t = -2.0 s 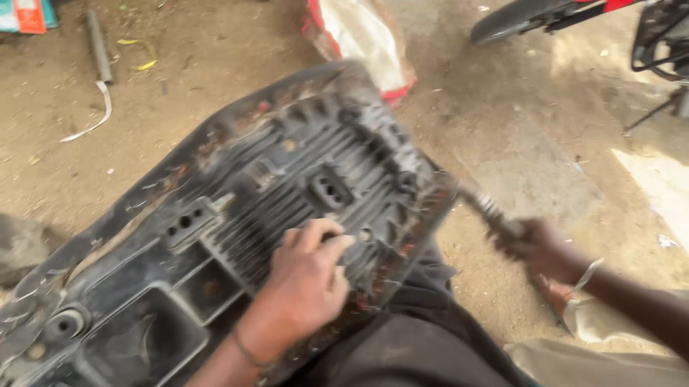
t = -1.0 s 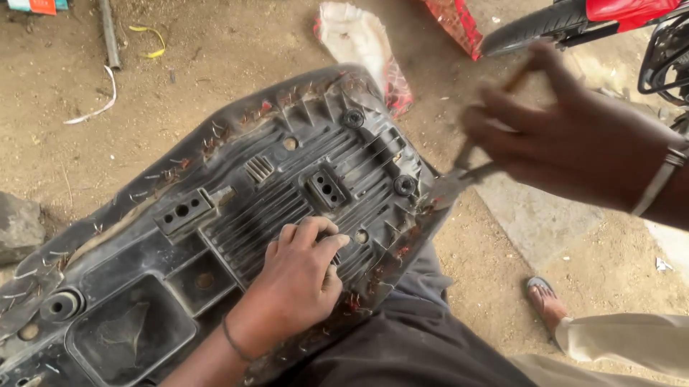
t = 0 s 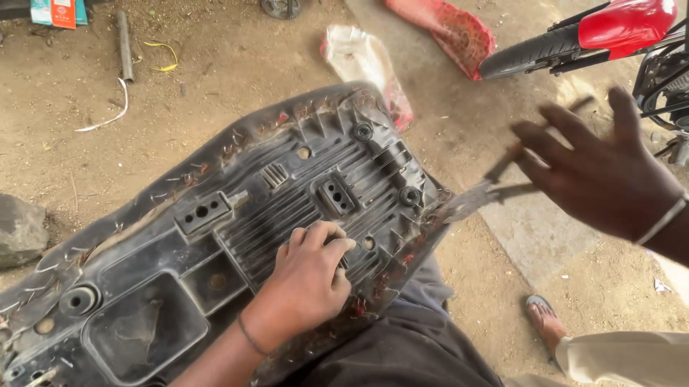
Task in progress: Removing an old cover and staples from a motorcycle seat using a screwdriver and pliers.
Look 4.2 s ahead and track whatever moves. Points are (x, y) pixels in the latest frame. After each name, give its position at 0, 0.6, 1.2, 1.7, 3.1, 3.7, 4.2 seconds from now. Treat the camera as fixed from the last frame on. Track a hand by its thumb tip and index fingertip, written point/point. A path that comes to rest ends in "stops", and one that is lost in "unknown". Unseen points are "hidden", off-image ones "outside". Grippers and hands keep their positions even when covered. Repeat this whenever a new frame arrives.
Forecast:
metal pliers: (493, 188) (429, 207) (438, 195) (489, 208) (493, 211) (495, 184) (486, 224)
left hand: (337, 278)/(350, 246) (340, 278)/(351, 247) (336, 274)/(349, 243) (334, 279)/(350, 249) (369, 293)/(354, 237) (368, 292)/(349, 237) (368, 308)/(347, 234)
right hand: (544, 161)/(534, 150) (459, 149)/(434, 144) (423, 141)/(445, 122) (514, 204)/(516, 187) (513, 233)/(499, 213) (535, 160)/(538, 144) (485, 240)/(485, 239)

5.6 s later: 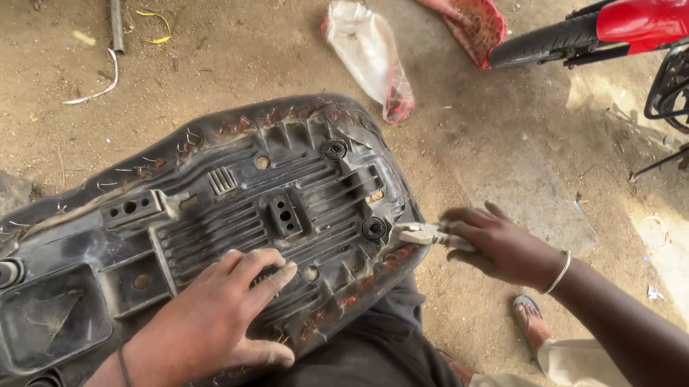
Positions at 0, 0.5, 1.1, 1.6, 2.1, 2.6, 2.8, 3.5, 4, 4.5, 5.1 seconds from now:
black motorcycle seat: (194, 247) (193, 249) (188, 254) (189, 252) (192, 256) (188, 256) (190, 256) (185, 259) (181, 257) (186, 271) (181, 273)
metal pliers: (441, 236) (462, 250) (467, 244) (467, 250) (496, 241) (470, 233) (472, 246) (455, 242) (471, 240) (472, 270) (469, 289)
left hand: (290, 362)/(287, 268) (284, 364)/(285, 267) (280, 369)/(284, 271) (285, 372)/(285, 271) (285, 373)/(286, 273) (288, 373)/(290, 274) (288, 371)/(288, 273) (281, 372)/(287, 269) (281, 369)/(284, 270) (354, 369)/(347, 331) (303, 382)/(308, 345)
right hand: (448, 257)/(444, 241) (464, 278)/(462, 267) (476, 271)/(469, 253) (467, 273)/(470, 256) (474, 275)/(464, 254) (498, 247)/(483, 226) (480, 265)/(486, 261) (461, 277)/(448, 259) (506, 249)/(475, 244) (480, 319)/(482, 324) (514, 294)/(473, 287)

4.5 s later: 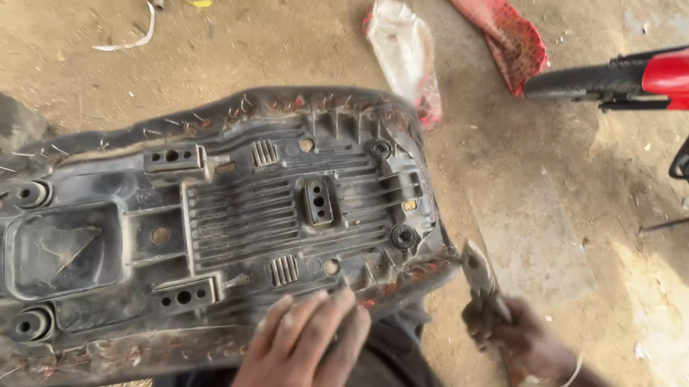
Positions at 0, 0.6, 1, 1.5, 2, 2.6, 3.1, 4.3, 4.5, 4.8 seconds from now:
black motorcycle seat: (210, 229) (205, 230) (205, 236) (213, 236) (246, 243) (239, 232) (237, 231) (237, 244) (241, 243) (246, 243)
metal pliers: (484, 285) (483, 303) (482, 308) (486, 335) (505, 382) (479, 349) (480, 347) (490, 303) (490, 297) (482, 334)
left hand: (361, 361)/(364, 321) (307, 364)/(320, 328) (313, 377)/(320, 346) (303, 384)/(321, 351) outside/(325, 364) outside/(324, 355) outside/(318, 352) outside/(315, 358) outside/(317, 356) outside/(316, 354)
right hand: (484, 335)/(486, 340) (528, 317)/(487, 303) (512, 320)/(482, 304) (513, 342)/(523, 351) outside (480, 375)/(462, 342) (496, 362)/(496, 366) (500, 289)/(481, 287) (505, 286)/(503, 277) (489, 336)/(484, 343)

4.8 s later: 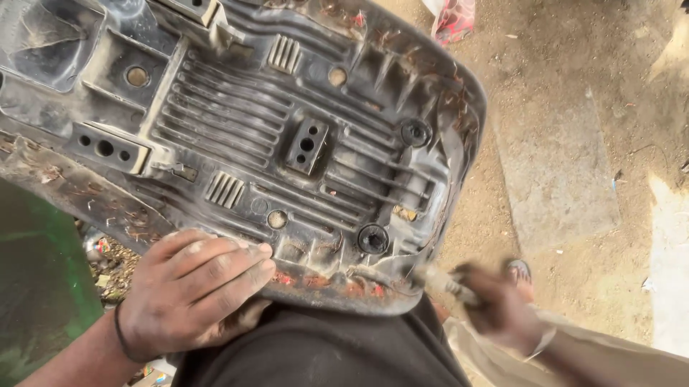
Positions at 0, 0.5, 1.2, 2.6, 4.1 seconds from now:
black motorcycle seat: (210, 120) (211, 130) (220, 142) (217, 131) (204, 121)
metal pliers: (454, 287) (464, 269) (457, 243) (449, 249) (452, 261)
left hand: (269, 299)/(269, 264) (272, 311)/(272, 271) (275, 298)/(278, 271) (270, 304)/(266, 271) (255, 295)/(252, 267)
right hand: (460, 290)/(454, 295) (481, 268)/(464, 264) (501, 195)/(474, 191) (494, 227)/(480, 210) (423, 302)/(420, 299)

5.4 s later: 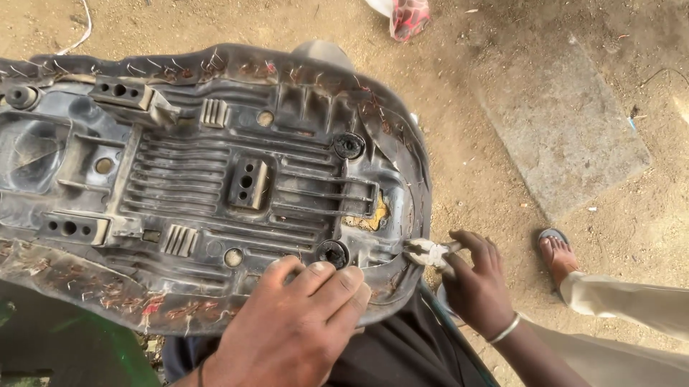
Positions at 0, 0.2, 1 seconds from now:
metal pliers: (441, 256) (442, 260) (440, 213)
left hand: (342, 323)/(359, 287) (346, 319)/(362, 287) (333, 337)/(355, 295)
right hand: (442, 271)/(441, 256) (433, 263)/(447, 262) (432, 238)/(436, 220)

